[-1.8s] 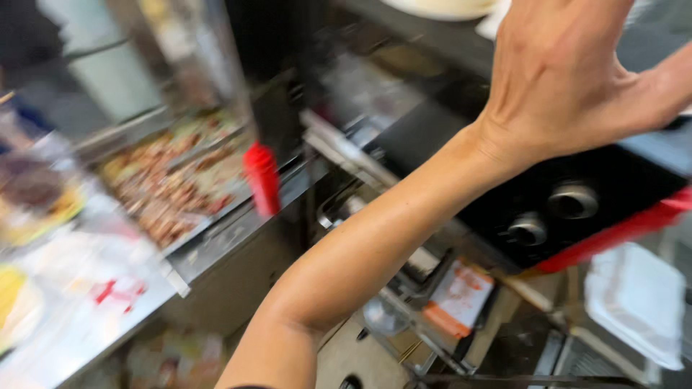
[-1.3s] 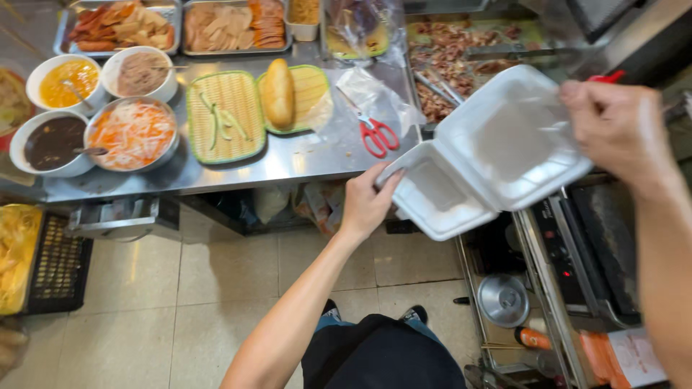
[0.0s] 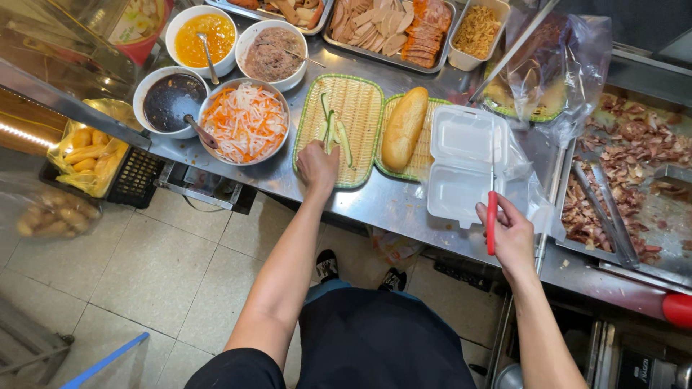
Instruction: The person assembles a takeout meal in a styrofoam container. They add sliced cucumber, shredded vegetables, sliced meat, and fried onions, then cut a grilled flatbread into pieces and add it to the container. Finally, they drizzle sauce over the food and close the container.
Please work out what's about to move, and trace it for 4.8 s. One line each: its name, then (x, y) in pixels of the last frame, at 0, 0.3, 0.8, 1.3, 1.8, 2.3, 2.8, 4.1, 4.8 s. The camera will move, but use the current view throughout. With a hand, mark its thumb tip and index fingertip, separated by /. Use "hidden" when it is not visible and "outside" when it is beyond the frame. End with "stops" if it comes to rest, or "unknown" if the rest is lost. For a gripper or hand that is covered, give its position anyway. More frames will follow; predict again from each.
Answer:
white styrofoam clamshell container: (467, 166) (467, 166) (467, 166) (467, 166) (467, 166) (467, 166) (467, 166) (458, 157) (322, 162)
red-handled scissors: (492, 197) (445, 182) (352, 164) (364, 164) (361, 188) (376, 198) (483, 199) (521, 185) (521, 185)
cucumber strip: (330, 132) (316, 135) (308, 132) (305, 136) (318, 143) (334, 137) (494, 143) (494, 133) (299, 130)
metal tongs: (605, 214) (605, 214) (605, 214) (605, 214) (605, 214) (605, 214) (605, 214) (605, 214) (438, 115)
left hand: (338, 148)/(325, 144) (321, 157)/(309, 153) (311, 159)/(308, 161) (309, 163)/(306, 157) (333, 164)/(321, 160) (330, 161)/(326, 156) (445, 154)/(447, 148) (425, 136)/(420, 131) (275, 148)/(273, 132)
right hand: (479, 209)/(491, 194) (432, 196)/(447, 180) (344, 173)/(358, 167) (354, 174)/(371, 172) (353, 201)/(367, 195) (369, 208)/(376, 199) (496, 200)/(472, 206) (563, 207)/(576, 198) (457, 148)/(464, 124)

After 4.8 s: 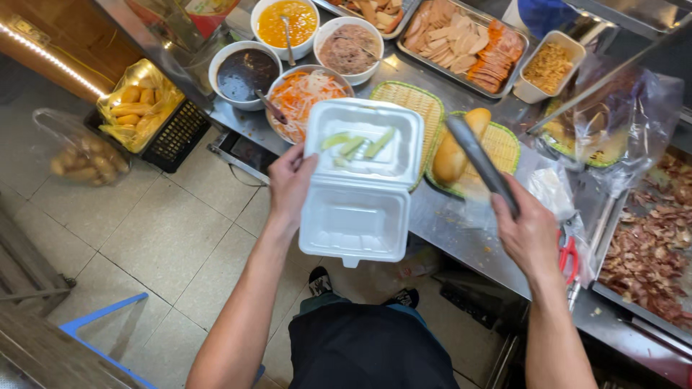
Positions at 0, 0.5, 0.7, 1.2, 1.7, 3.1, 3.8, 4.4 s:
white styrofoam clamshell container: (359, 182) (218, 166) (216, 159) (215, 159) (218, 149) (317, 101) (283, 47) (266, 52)
cucumber strip: (355, 145) (203, 139) (202, 132) (203, 131) (205, 121) (291, 75) (262, 28) (242, 33)
metal tongs: (483, 164) (312, 109) (301, 111) (305, 113) (308, 122) (394, 37) (350, 1) outside
portion of shredded carrot and radish: hidden hidden hidden (250, 79) (259, 91) (312, 68) (279, 23) (256, 30)
pale pork roll slice: hidden hidden hidden hidden hidden hidden outside (266, 18)
left hand: (316, 156)/(316, 140) (173, 159)/(186, 148) (172, 149)/(188, 142) (173, 146)/(184, 132) (177, 137)/(190, 121) (264, 76)/(288, 71) (240, 30)/(248, 22) (215, 41)/(236, 34)
right hand: (496, 201)/(508, 179) (323, 131)/(329, 115) (314, 130)/(321, 113) (321, 137)/(329, 117) (320, 145)/(328, 124) (403, 61)/(410, 44) (365, 23)/(370, 12) outside

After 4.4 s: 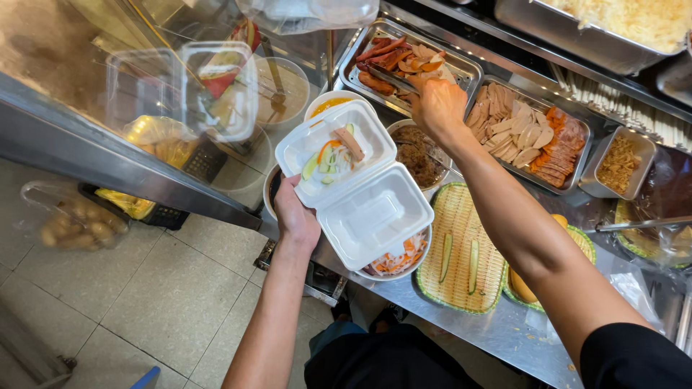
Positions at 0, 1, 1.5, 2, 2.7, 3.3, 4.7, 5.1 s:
white styrofoam clamshell container: (355, 186) (357, 189) (362, 192) (366, 191) (371, 189) (367, 186) (608, 376) (595, 368)
cucumber strip: (322, 161) (325, 166) (332, 168) (338, 167) (340, 163) (336, 161) (595, 344) (581, 338)
metal tongs: (394, 81) (393, 61) (433, 76) (440, 117) (419, 77) (459, 76) outside outside
portion of shredded carrot and radish: (337, 157) (338, 157) (347, 160) (353, 161) (355, 153) (352, 151) (619, 324) (603, 319)
pale pork roll slice: (348, 144) (353, 146) (361, 150) (368, 151) (382, 152) (375, 147) (654, 355) (635, 343)
red sausage strip: hidden hidden hidden (376, 108) (382, 135) (373, 130) (610, 341) (596, 335)
brown roast pork strip: hidden hidden hidden hidden hidden (415, 41) (614, 330) (598, 324)
left hand: (295, 174)/(313, 160) (295, 175)/(315, 161) (304, 173)/(323, 159) (312, 171)/(332, 158) (309, 170)/(330, 157) (307, 170)/(326, 156) (584, 319)/(591, 304) (581, 313)/(573, 299)
right hand: (413, 97)/(411, 76) (424, 67)/(406, 53) (451, 94)/(455, 75) (471, 147)/(462, 129) (439, 97)/(440, 76) (473, 99)/(478, 79) outside outside

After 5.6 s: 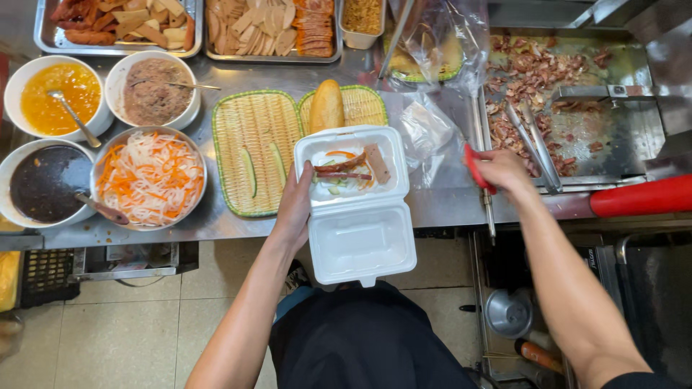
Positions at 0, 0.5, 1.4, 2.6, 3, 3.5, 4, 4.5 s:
white styrofoam clamshell container: (357, 205) (345, 202) (346, 214) (361, 215) (363, 207) (378, 196) (480, 185) (489, 176)
red-handled scissors: (476, 168) (399, 156) (360, 141) (334, 162) (357, 161) (461, 156) hidden hidden
cucumber strip: (336, 186) (329, 184) (334, 183) (354, 188) (359, 183) (375, 171) (475, 162) (486, 153)
metal tongs: (534, 146) (534, 146) (534, 146) (534, 146) (534, 146) (534, 146) (571, 137) (580, 128)
portion of shredded carrot and radish: (342, 159) (334, 155) (352, 184) (370, 188) (367, 162) (380, 149) (483, 141) (491, 133)
pale pork roll slice: (377, 163) (368, 170) (370, 180) hidden (394, 183) (406, 157) (508, 148) (517, 141)
red sausage strip: (343, 176) (334, 173) (340, 168) (341, 179) (343, 175) (355, 171) (458, 162) (467, 153)
brown roast pork strip: (341, 165) (334, 163) (329, 157) (340, 171) (343, 164) (353, 153) (457, 144) (468, 137)
left hand: (307, 164)/(317, 153) (308, 158)/(316, 148) (316, 168)/(324, 150) (327, 151)/(350, 148) (326, 148)/(349, 150) (334, 149)/(356, 150) (442, 140)/(459, 146) (452, 132)/(468, 138)
right hand: (465, 163)/(477, 157) (431, 177)/(419, 129) (395, 133)/(400, 116) (374, 158)/(388, 151) (400, 161)/(410, 164) (453, 175)/(473, 153) (570, 163)/(596, 156) (587, 154)/(595, 134)

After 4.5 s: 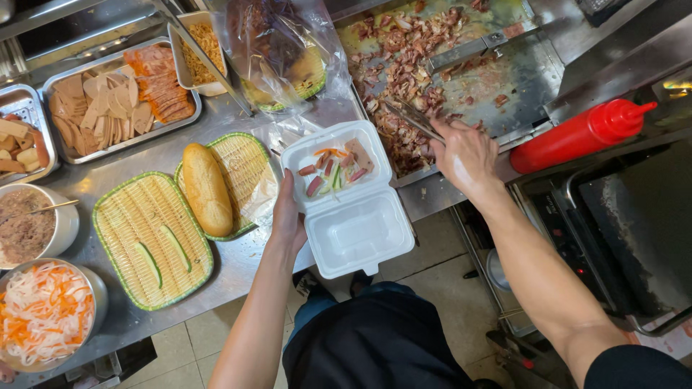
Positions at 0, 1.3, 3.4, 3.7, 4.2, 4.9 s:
white styrofoam clamshell container: (347, 201) (385, 178) outside outside outside outside
cucumber strip: (334, 178) (372, 161) outside outside outside outside
metal tongs: (415, 120) (469, 158) hidden outside outside outside
portion of shredded carrot and radish: (331, 157) (363, 136) hidden hidden hidden hidden
pale pork roll slice: (360, 155) (397, 131) outside outside outside outside
red sausage strip: (315, 186) (354, 166) outside outside outside outside
brown roast pork strip: (308, 170) (348, 149) outside outside outside outside
portion of grilled meat pieces: (387, 108) (390, 142) outside outside outside outside
left hand: (286, 173)/(312, 168) (326, 151)/(352, 149) outside outside outside outside
right hand: (434, 143)/(435, 119) (476, 177)/(473, 153) unknown

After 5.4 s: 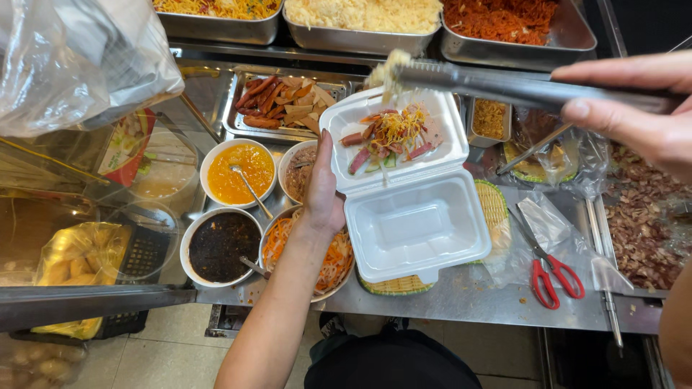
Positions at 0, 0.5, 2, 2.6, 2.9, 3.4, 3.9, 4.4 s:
white styrofoam clamshell container: (405, 184) (405, 208) (419, 221) (451, 206) (442, 205) (450, 206) (458, 207) (460, 227)
metal tongs: (524, 89) (521, 173) (519, 202) (556, 42) (543, 22) (580, 24) (575, 116) (570, 205)
pale pork roll slice: (431, 134) hidden hidden (484, 165) (479, 165) (487, 167) (494, 169) hidden
red sausage strip: (359, 161) (362, 189) (371, 202) (400, 180) (396, 179) (403, 181) (411, 182) (416, 204)
brown roast pork strip: (351, 139) (356, 165) (365, 179) (396, 155) (394, 155) (402, 156) (408, 159) (417, 180)
portion of grilled meat pieces: (385, 143) (386, 171) (388, 190) (417, 168) (414, 168) (421, 170) (428, 172) (433, 198)
pinch of yellow shreds: (401, 125) (394, 158) (403, 164) (455, 144) (452, 144) (462, 146) (466, 149) (467, 174)
clump of pale meat floss: (389, 73) (413, 147) (410, 181) (448, 160) (443, 159) (451, 161) (459, 162) (467, 199)
clump of red meat floss: hidden hidden hidden hidden (468, 21) (463, 69) (459, 118) (454, 171)
left hand: (323, 134)/(358, 124) (328, 160)/(361, 150) (343, 175)/(376, 168) (372, 146)/(408, 142) (372, 146)/(406, 142) (379, 148)/(414, 144) (387, 148)/(423, 145) (392, 172)/(428, 173)
right hand: (561, 112)/(554, 78) (558, 199)/(551, 166) (547, 236)/(546, 198) (597, 55)/(615, 42) (617, 33)/(617, 47) (634, 38)/(639, 43) (647, 52)/(649, 38) (611, 235)/(606, 200)

